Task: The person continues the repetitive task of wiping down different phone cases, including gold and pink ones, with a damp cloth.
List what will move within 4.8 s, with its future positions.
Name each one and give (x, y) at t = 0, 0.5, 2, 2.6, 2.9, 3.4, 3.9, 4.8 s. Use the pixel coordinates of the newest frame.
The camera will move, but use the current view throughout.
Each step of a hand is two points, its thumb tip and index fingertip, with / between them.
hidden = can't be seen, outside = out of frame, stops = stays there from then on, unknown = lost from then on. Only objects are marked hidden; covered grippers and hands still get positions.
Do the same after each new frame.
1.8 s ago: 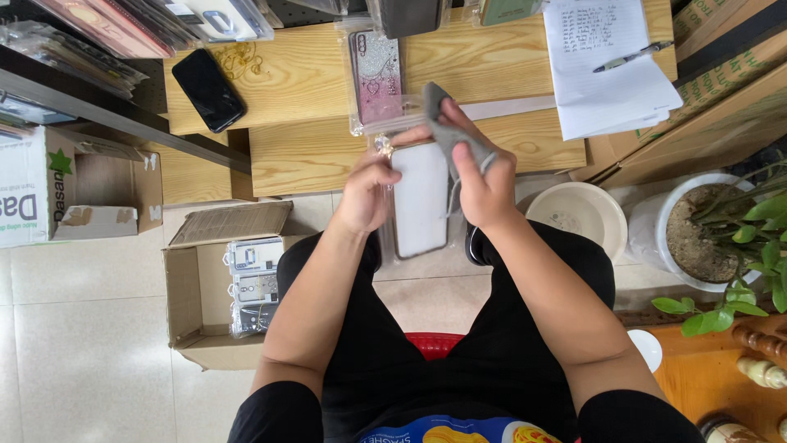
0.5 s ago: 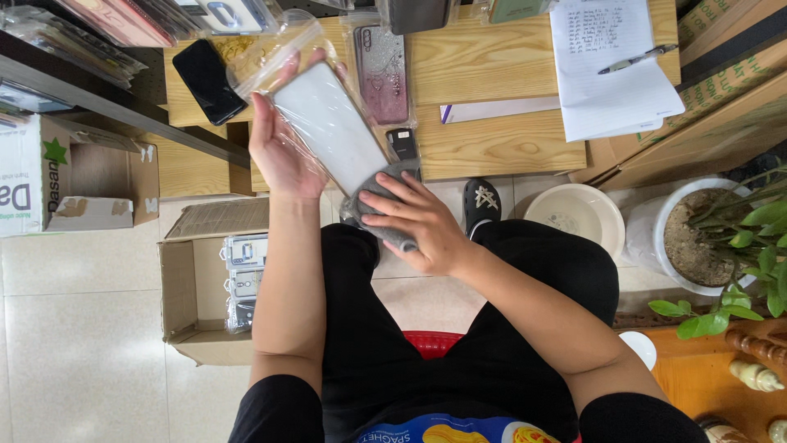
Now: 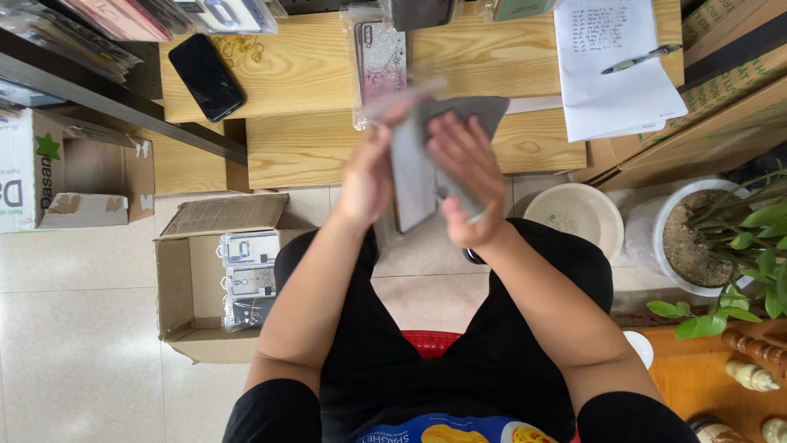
gray cloth: (457, 138) (448, 180) (449, 146) (462, 141) (486, 132) (449, 141) (449, 148) (443, 149)
gold-rimmed phone case in plastic sleeve: (416, 170) hidden (433, 202) (440, 198) (445, 192) (430, 195) (432, 203) (434, 217)
left hand: (388, 131)/(413, 103) (450, 218)/(465, 203) (442, 191)/(448, 147) (445, 200)/(448, 144) (435, 191)/(446, 129) (433, 194)/(422, 114) (437, 205)/(438, 154) (440, 195)/(441, 130)
right hand: (453, 207)/(427, 147) (416, 258)/(386, 210) (446, 184)/(429, 144) (468, 164)/(462, 126) (504, 138)/(492, 132) (441, 176)/(435, 136) (431, 189)/(423, 145) (428, 192)/(416, 152)

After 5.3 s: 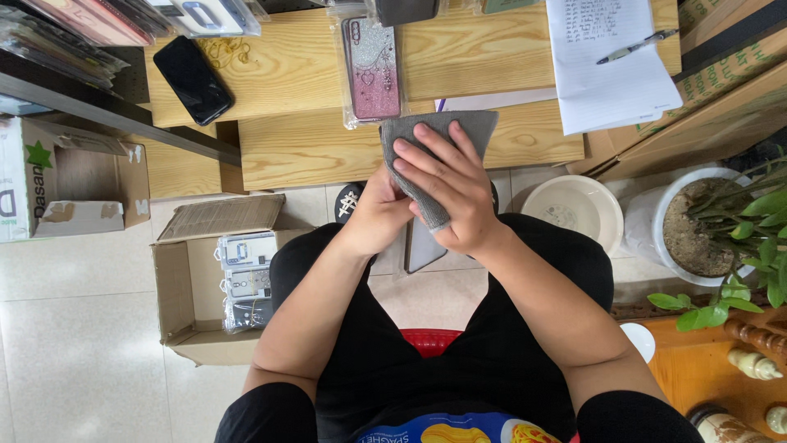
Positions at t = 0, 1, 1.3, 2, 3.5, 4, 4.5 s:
gray cloth: (433, 158) (450, 146) (462, 144) (430, 135) (483, 118) (406, 159) (369, 205)
gold-rimmed phone case in plastic sleeve: (423, 219) (417, 218) (418, 211) (423, 214) (421, 211) (409, 195) (343, 134)
left hand: (430, 205)/(433, 157) (403, 204)/(395, 114) (404, 206)/(410, 117) (418, 201)/(427, 126) (409, 172)/(419, 119) (367, 132)/(395, 96) (256, 101)/(265, 57)
right hand: (408, 212)/(393, 169) (457, 172)/(433, 146) (470, 142)/(446, 122) (422, 173)/(415, 129) (499, 115)/(506, 124) (379, 214)/(371, 162) (360, 252)/(343, 223)

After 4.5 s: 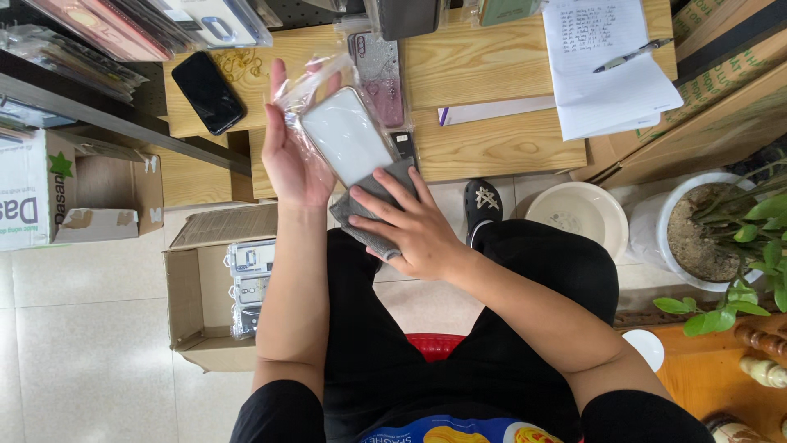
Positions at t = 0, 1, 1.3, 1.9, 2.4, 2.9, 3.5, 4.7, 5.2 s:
gray cloth: (375, 209) (402, 149) (392, 180) (439, 171) (416, 171) (396, 187) (509, 99) (501, 101) (485, 112)
gold-rimmed phone case in plastic sleeve: (350, 141) (390, 171) (336, 140) (358, 149) (372, 133) (411, 139) (473, 205) (387, 70) (390, 265)
left hand: (270, 111)/(278, 70) (325, 119)/(341, 90) (252, 109)/(271, 77) (271, 107)/(286, 75) (360, 131)/(350, 87) (374, 142)/(411, 127) (466, 222)/(474, 155) (355, 79)/(340, 50) (405, 91)/(385, 65)
right hand: (366, 254)/(351, 226) (403, 189)/(385, 158) (400, 215)/(380, 196) (431, 144)/(433, 157) (411, 190)/(410, 165) (375, 246)/(359, 193) (525, 68)/(522, 89) (544, 84)/(536, 89) (517, 98)/(499, 93)

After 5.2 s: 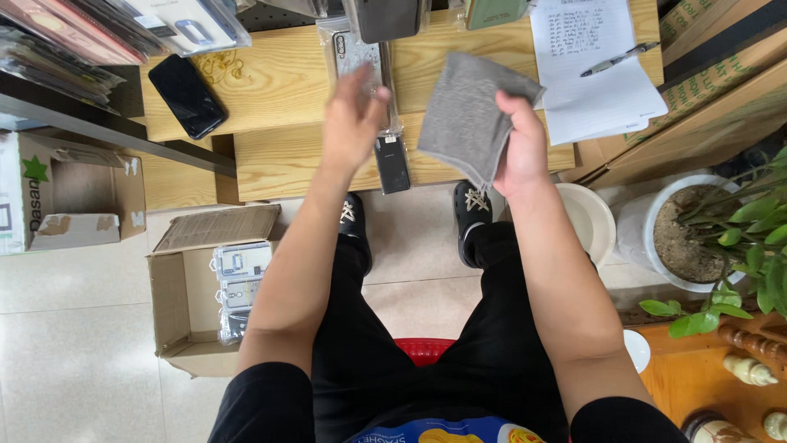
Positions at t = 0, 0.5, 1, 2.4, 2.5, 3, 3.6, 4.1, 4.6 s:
gray cloth: (470, 116) (432, 137) (462, 137) (484, 274) (482, 277) (475, 333) (493, 349) (434, 363) (431, 410)
black phone case in plastic sleeve: (392, 164) (365, 154) (348, 148) (413, 288) (412, 300) (398, 344) (414, 365) (418, 433) (375, 367)
left hand: (388, 93)/(368, 67) (395, 106)/(402, 129) (363, 172)/(340, 172) (411, 330)/(409, 308) (413, 340)/(408, 304) (402, 382)/(395, 344) (417, 370)/(407, 317) (400, 386)/(434, 352) (359, 337)/(360, 284)
right hand: (501, 102)/(484, 96) (458, 118)/(451, 132) (505, 114)/(531, 156) (512, 253)/(502, 254) (504, 257)/(496, 259) (513, 322)/(485, 315) (475, 384)/(482, 359) (404, 427)/(388, 380) outside/(415, 396)

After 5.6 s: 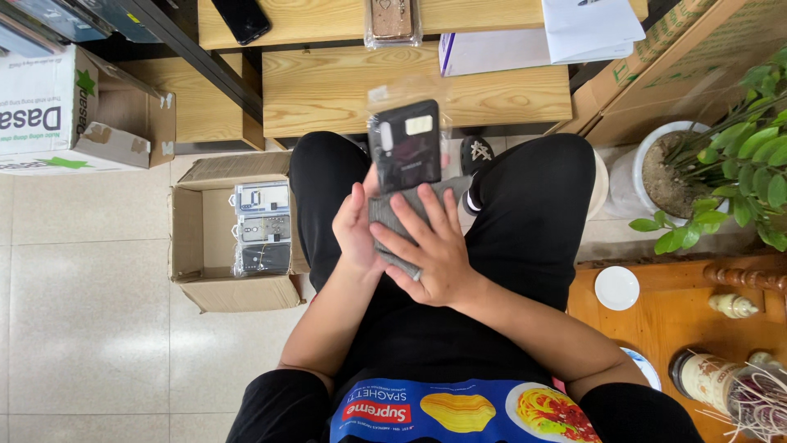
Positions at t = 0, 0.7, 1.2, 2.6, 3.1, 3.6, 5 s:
gray cloth: (416, 224) (477, 219) (435, 204) (457, 191) (466, 195) (438, 188) (418, 231)
black phone case in plastic sleeve: (407, 160) (392, 190) (398, 197) (378, 182) (378, 191) (402, 198) (399, 187)
left hand: (361, 176)/(401, 146) (386, 196)/(364, 156) (393, 206)/(385, 167) (408, 200)/(399, 180) (414, 206)/(405, 191) (439, 229)/(443, 206) (360, 185)/(380, 135)
right hand: (386, 275)/(371, 234) (504, 211)/(475, 169) (433, 212)/(438, 163) (459, 198)/(464, 158) (474, 197)/(468, 158) (444, 230)/(427, 174) (386, 312)/(367, 253)

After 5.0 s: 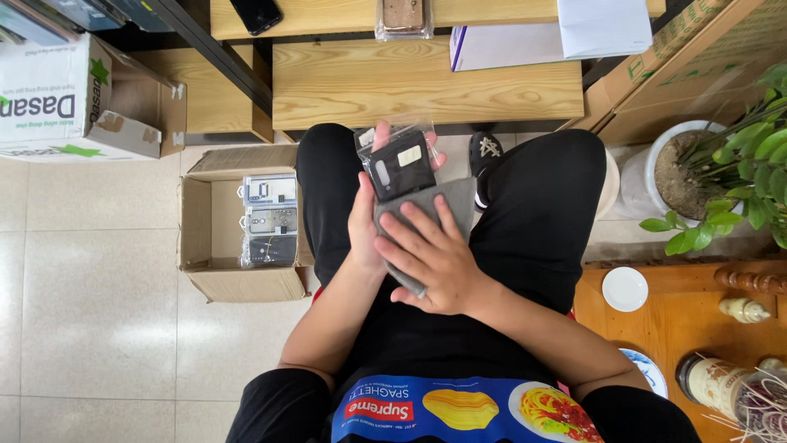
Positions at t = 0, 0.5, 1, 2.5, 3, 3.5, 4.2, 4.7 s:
gray cloth: (424, 228) (456, 178) (488, 173) (441, 238) (444, 197) (473, 178) (444, 198) (464, 197)
black phone case in plastic sleeve: (406, 182) (437, 243) (412, 212) (401, 187) (424, 205) (404, 206) (417, 205) (428, 204)
left hand: (367, 180)/(388, 130) (432, 210)/(452, 192) (395, 176)/(414, 172) (377, 160)/(359, 129) (421, 198)/(404, 159) (407, 195)/(397, 150) (438, 223)/(447, 220) (427, 221)/(438, 190)
right hand: (390, 307)/(373, 247) (419, 233)/(414, 175) (502, 186)/(471, 140) (445, 245)/(422, 202) (448, 227)/(434, 175) (519, 158)/(486, 155) (405, 257)/(391, 205) (476, 181)/(459, 166)

